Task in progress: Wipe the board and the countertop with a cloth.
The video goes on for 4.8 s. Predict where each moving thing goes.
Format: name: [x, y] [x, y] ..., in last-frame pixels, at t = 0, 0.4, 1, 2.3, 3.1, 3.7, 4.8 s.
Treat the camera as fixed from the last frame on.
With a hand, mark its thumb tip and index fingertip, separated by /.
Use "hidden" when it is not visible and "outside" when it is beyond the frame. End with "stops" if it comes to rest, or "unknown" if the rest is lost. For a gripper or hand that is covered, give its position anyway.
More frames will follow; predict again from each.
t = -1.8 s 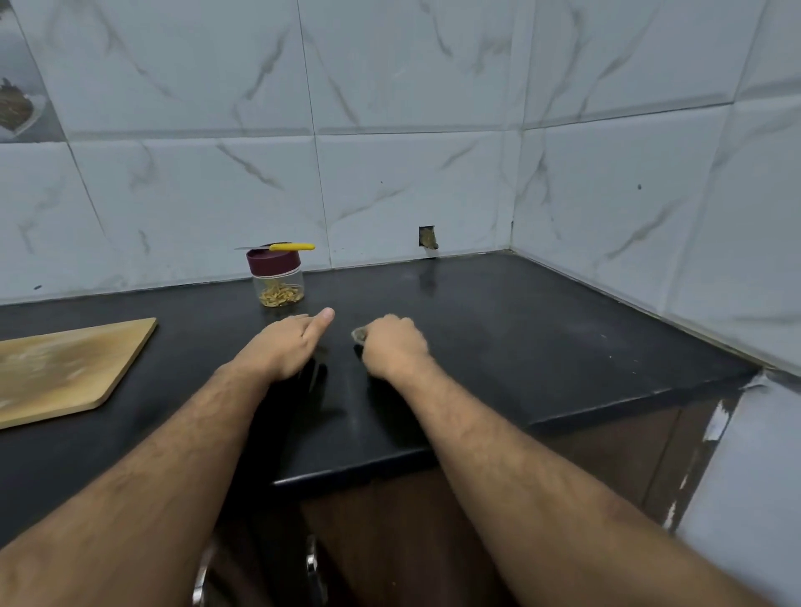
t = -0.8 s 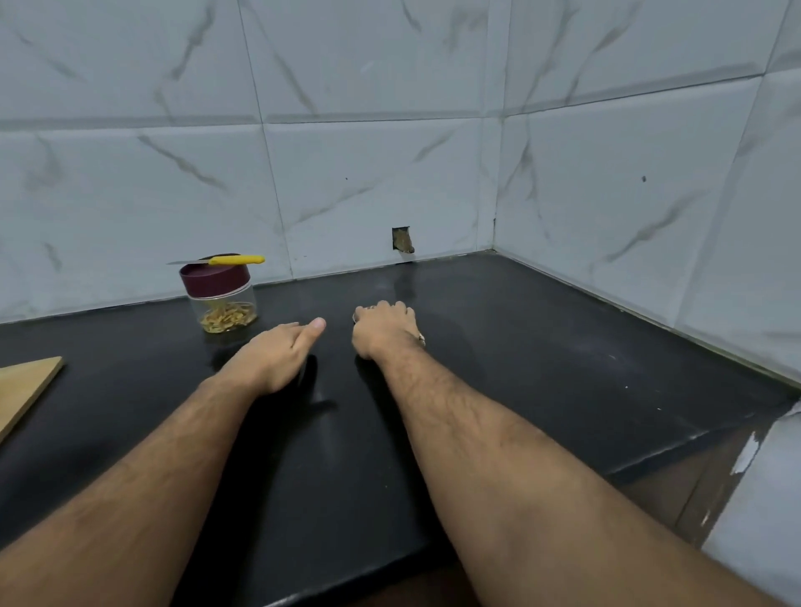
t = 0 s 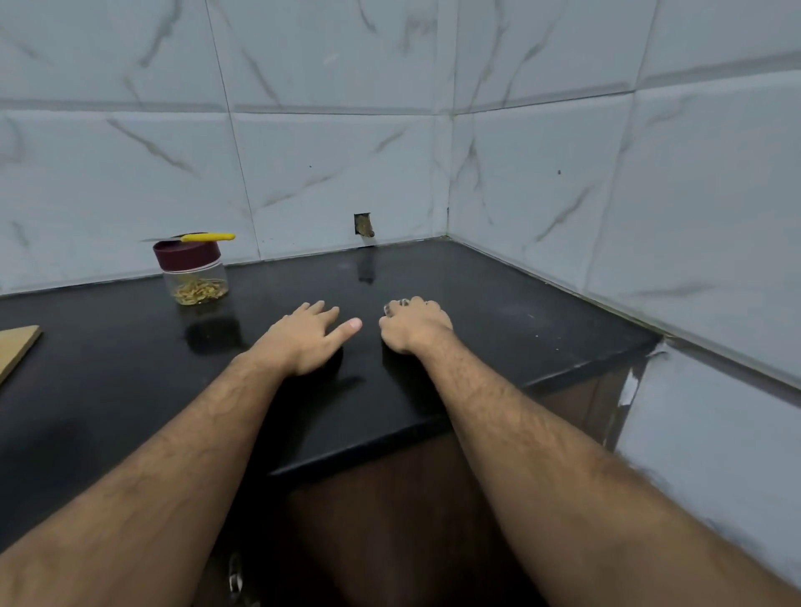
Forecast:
checkered cloth: [393, 307] [418, 329] [460, 372] [470, 300] [357, 305] [316, 290] [298, 279]
left hand: [356, 322]/[334, 306] [383, 337]/[369, 325] [391, 366]/[380, 350] [395, 351]/[395, 341] [331, 287]/[337, 303] [305, 280]/[305, 280] [272, 282]/[259, 273]
right hand: [392, 316]/[396, 310] [436, 353]/[423, 339] [491, 400]/[470, 390] [499, 331]/[490, 305] [339, 313]/[374, 283] [320, 275]/[319, 278] [278, 258]/[283, 266]

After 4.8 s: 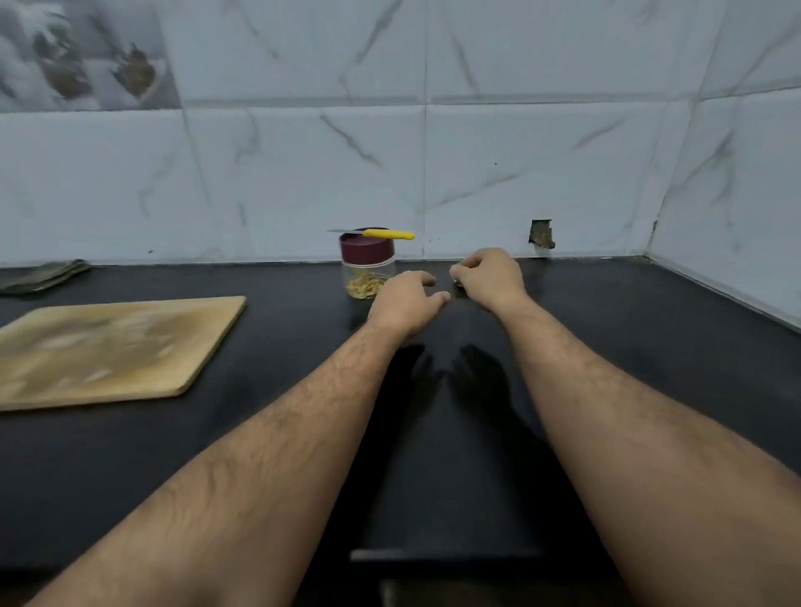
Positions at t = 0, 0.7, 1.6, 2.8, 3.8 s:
checkered cloth: [459, 287] [477, 275] stops
wooden cutting board: [106, 348] [106, 348] [30, 364] [400, 398] [395, 411]
left hand: [447, 293]/[432, 278] [47, 341]/[36, 330] outside [253, 387]/[242, 391] [255, 402]/[236, 410]
right hand: [456, 265]/[458, 275] [173, 334]/[169, 340] [191, 330]/[198, 329] [533, 348]/[547, 340] [520, 380]/[531, 364]

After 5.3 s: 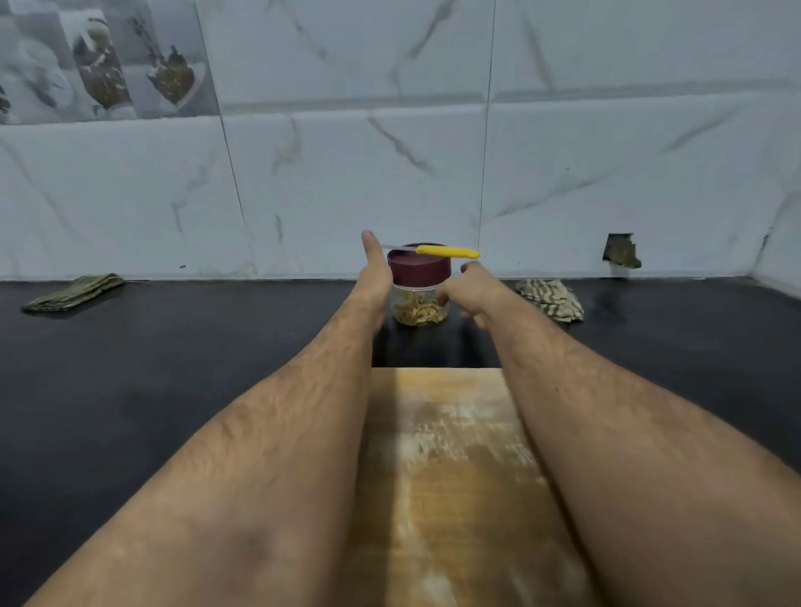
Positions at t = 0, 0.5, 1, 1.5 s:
clear jar with maroon lid: [419, 287] [428, 289] [454, 344] [451, 353]
yellow-handled knife: [432, 250] [444, 251] [484, 289] [478, 300]
left hand: [370, 231]/[387, 264] [379, 225]/[423, 265] [368, 255]/[428, 311] [374, 282]/[424, 323]
right hand: [442, 301]/[462, 272] [442, 310]/[444, 285] [483, 374]/[472, 337] [482, 377]/[478, 343]

